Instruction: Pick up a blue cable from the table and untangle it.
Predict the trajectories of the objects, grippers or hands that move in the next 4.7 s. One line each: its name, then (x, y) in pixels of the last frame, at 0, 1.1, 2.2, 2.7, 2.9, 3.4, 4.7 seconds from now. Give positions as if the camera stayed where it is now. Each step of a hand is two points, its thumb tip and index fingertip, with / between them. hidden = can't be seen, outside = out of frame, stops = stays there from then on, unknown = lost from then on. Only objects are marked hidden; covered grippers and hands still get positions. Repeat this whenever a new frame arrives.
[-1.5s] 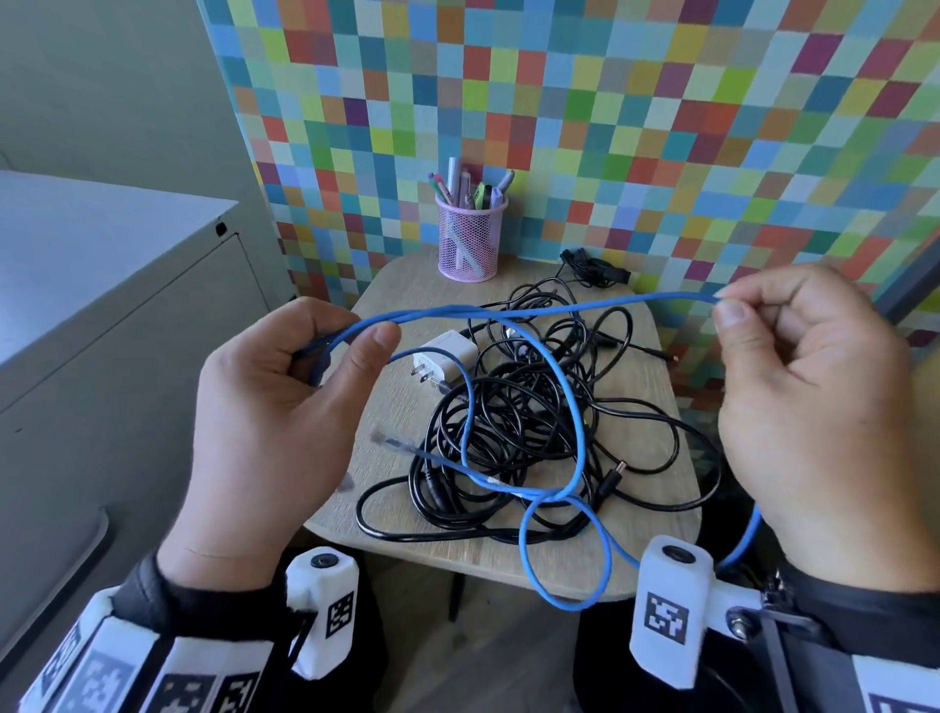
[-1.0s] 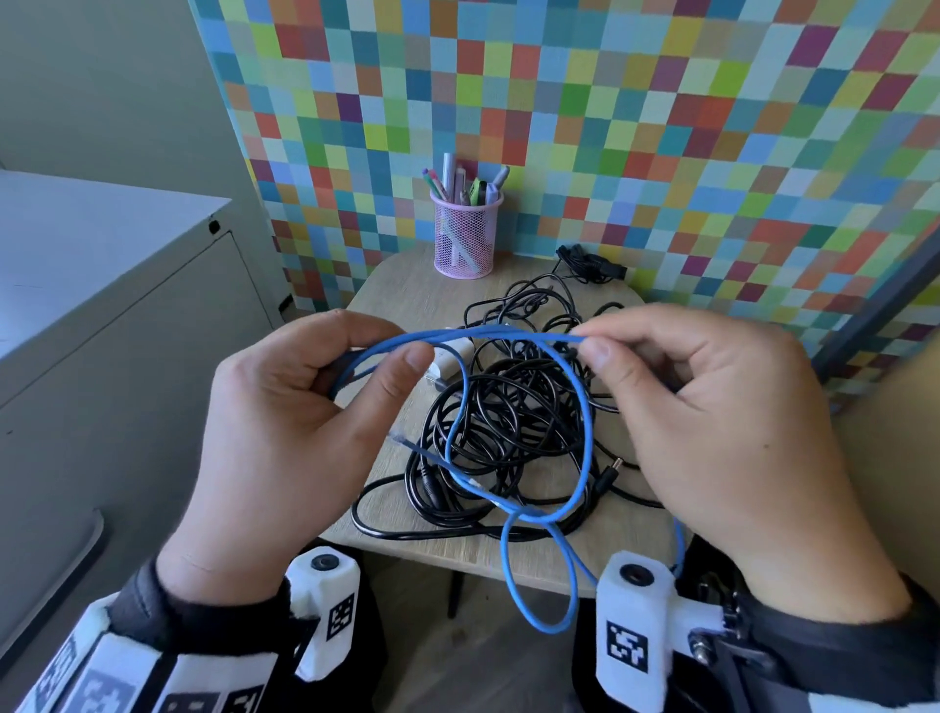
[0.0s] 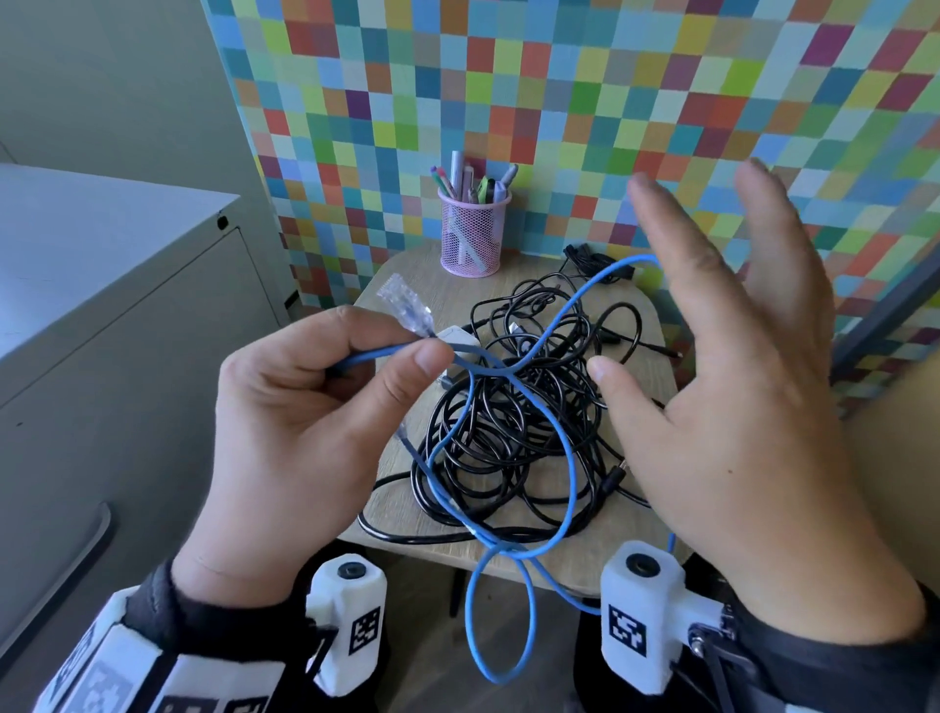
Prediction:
blue ethernet cable: (521, 390) (498, 405) (560, 387) (547, 417) (547, 388) (542, 362) (542, 383)
left hand: (439, 353)/(429, 380) (221, 289)/(262, 304) (448, 371)/(441, 379) (521, 401)/(493, 444) (485, 372)/(477, 413) (407, 331)/(418, 372) (445, 369)/(489, 336)
right hand: (603, 370)/(634, 214) (608, 344)/(603, 316) (601, 345)/(569, 326) (569, 346)/(553, 315) (604, 335)/(580, 326) (671, 301)/(649, 342) (576, 322)/(566, 372)

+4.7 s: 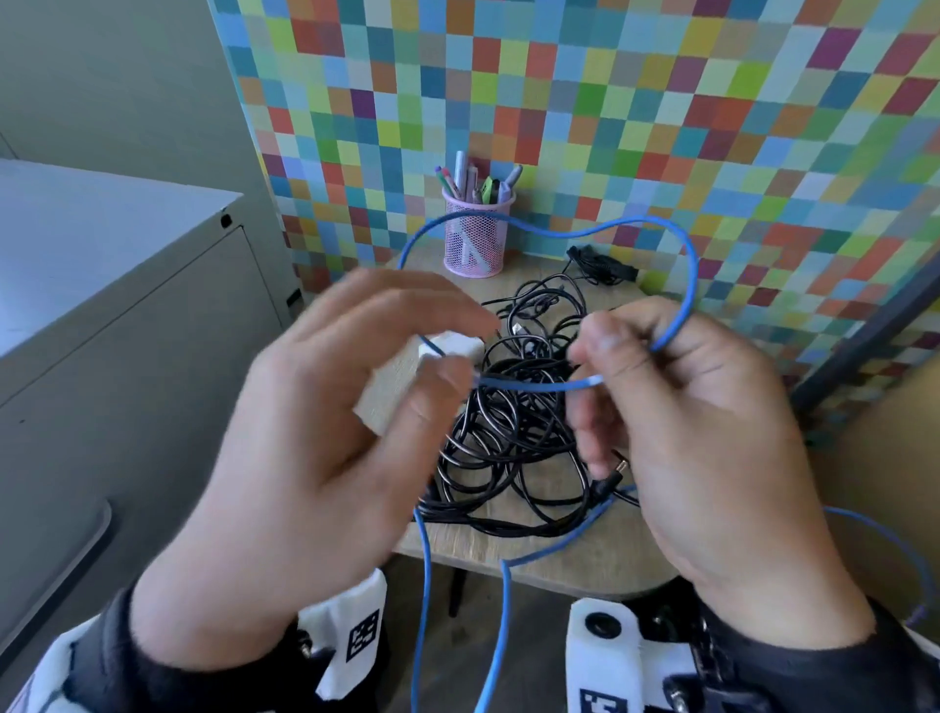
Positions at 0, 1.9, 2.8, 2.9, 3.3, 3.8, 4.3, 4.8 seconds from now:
blue ethernet cable: (551, 385) (491, 461) (480, 492) (443, 443) (495, 471) (499, 396) (420, 330) (519, 423)
left hand: (453, 370)/(498, 338) (445, 328)/(473, 365) (405, 321)/(456, 333) (387, 308)/(435, 301) (463, 379)/(490, 392) (457, 375)/(491, 437) (431, 346)/(458, 357) (482, 396)/(487, 478)
right hand: (585, 324)/(575, 375) (462, 467)/(451, 458) (519, 395)/(469, 385) (486, 429)/(475, 459) (456, 491)/(467, 497) (536, 377)/(501, 358) (450, 477)/(448, 487) (533, 407)/(529, 414)

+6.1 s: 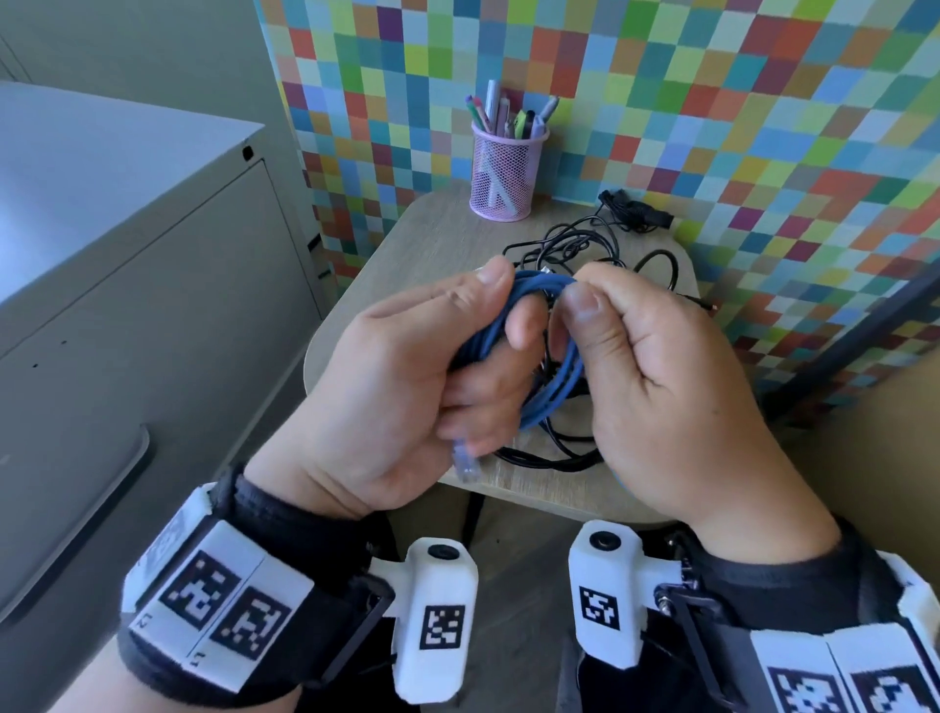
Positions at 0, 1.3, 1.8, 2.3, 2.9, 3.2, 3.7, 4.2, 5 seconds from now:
blue ethernet cable: (540, 345) (563, 369) (553, 393) (540, 336) (511, 316) (507, 334) (506, 303) (543, 296) (525, 310)
left hand: (496, 278)/(513, 353) (538, 329)/(541, 425) (527, 333)/(513, 416) (484, 266)/(511, 318) (446, 241)/(458, 302) (463, 238)/(466, 308) (450, 244)/(464, 308) (484, 258)/(501, 329) (443, 236)/(464, 306)
right hand: (570, 279)/(570, 352) (582, 354)/(564, 358) (595, 318)/(545, 311) (578, 308)/(532, 322) (632, 284)/(617, 257) (546, 332)/(545, 317) (531, 333)/(505, 345) (475, 384)/(563, 401) (602, 279)/(595, 261)

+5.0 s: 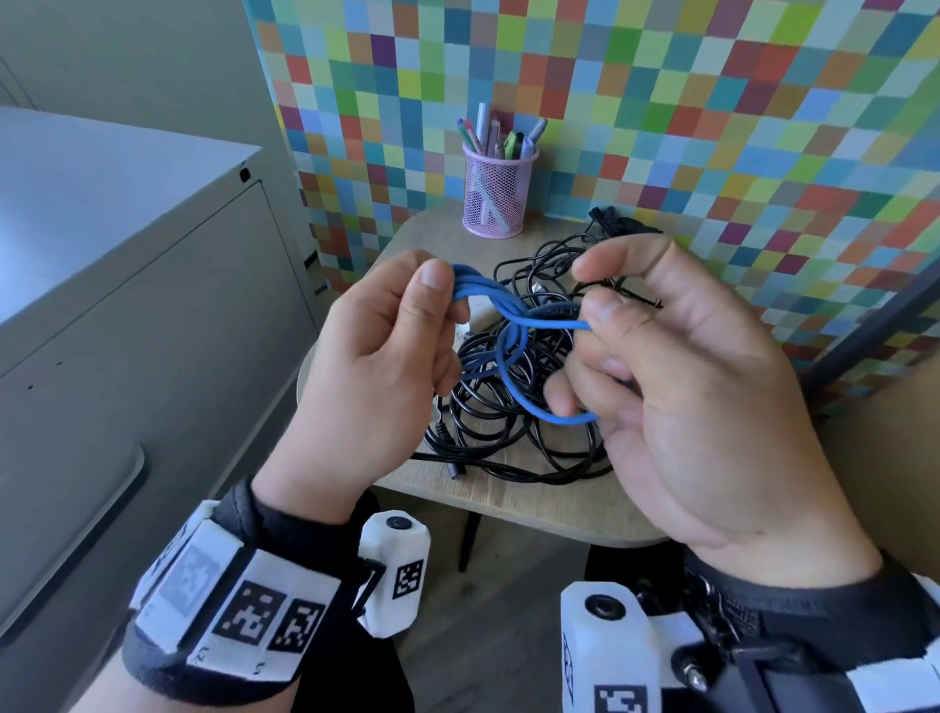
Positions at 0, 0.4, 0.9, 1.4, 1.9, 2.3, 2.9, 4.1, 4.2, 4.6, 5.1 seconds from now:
blue ethernet cable: (511, 331) (472, 315) (474, 309) (446, 314) (407, 295) (421, 295) (475, 307) (506, 327) (498, 325) (529, 291) (534, 305)
left hand: (431, 260)/(452, 328) (374, 238)/(402, 302) (354, 219)/(389, 284) (382, 235)/(407, 300) (300, 218)/(334, 284) (311, 216)/(349, 268) (382, 237)/(428, 276) (416, 236)/(448, 327) (411, 232)/(435, 331) (462, 274)/(482, 271) (535, 357)/(509, 353)
right hand: (586, 300)/(578, 283) (586, 332)/(553, 323) (590, 362)/(576, 376) (599, 364)/(560, 355) (607, 341)/(575, 356) (631, 328)/(610, 354) (674, 331)/(615, 316) (492, 363)/(486, 406) (486, 371)/(466, 398) (547, 324)/(506, 345) (549, 310)/(532, 358)

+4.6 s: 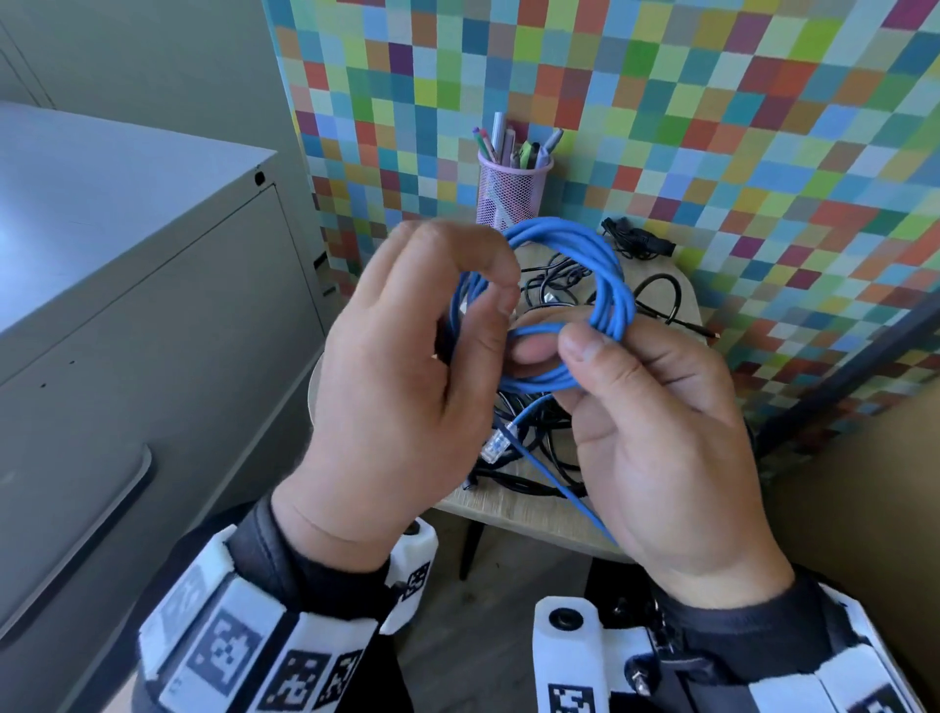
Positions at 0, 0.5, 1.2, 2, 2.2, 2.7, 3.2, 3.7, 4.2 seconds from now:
blue ethernet cable: (551, 304) (554, 318) (565, 328) (562, 327) (581, 323) (578, 325) (585, 327) (541, 328) (506, 298)
left hand: (483, 286)/(505, 284) (554, 371)/(527, 365) (554, 333)/(569, 358) (553, 366)/(555, 386) (581, 392)/(582, 397) (570, 405)/(595, 386) (502, 315)/(514, 291) (484, 273)/(482, 347) (423, 256)/(449, 307)
right hand: (569, 339)/(526, 358) (569, 324)/(549, 371) (565, 346)/(573, 254) (591, 327)/(602, 298) (598, 319)/(590, 283) (607, 311)/(576, 316) (628, 310)/(591, 315) (534, 356)/(596, 364) (557, 338)/(547, 347)

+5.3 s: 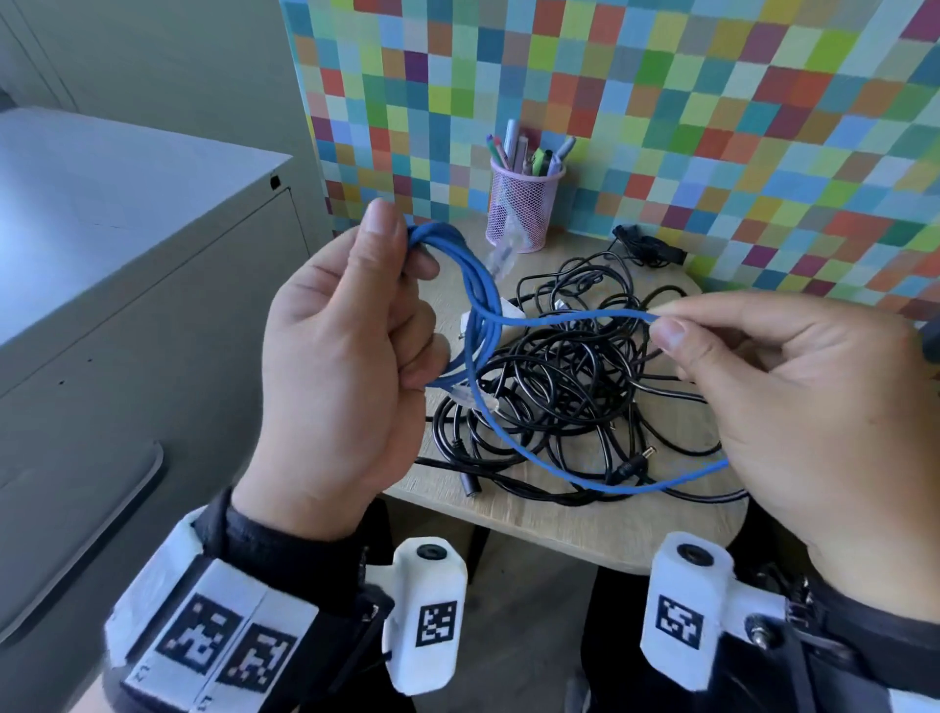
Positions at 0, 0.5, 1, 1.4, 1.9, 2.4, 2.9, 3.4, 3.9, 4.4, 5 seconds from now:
blue ethernet cable: (479, 316) (481, 336) (478, 330) (490, 331) (510, 329) (512, 328) (530, 341) (556, 310) (544, 302) (567, 308) (614, 313)
left hand: (381, 218)/(425, 283) (436, 238)/(450, 312) (404, 239)/(441, 302) (421, 240)/(475, 292) (427, 241)/(453, 306) (452, 254)/(527, 295) (481, 251)/(496, 297) (528, 345)/(543, 333) (562, 360)/(509, 400) (550, 332)/(559, 365) (556, 354)/(554, 402)
right hand: (667, 325)/(653, 319) (680, 335)/(661, 324) (672, 352)/(641, 345) (646, 398)/(605, 257) (590, 353)/(573, 333) (544, 385)/(502, 365) (532, 396)/(503, 397) (572, 356)/(546, 349) (555, 346)/(532, 331) (586, 327)/(566, 325) (633, 315)/(614, 331)

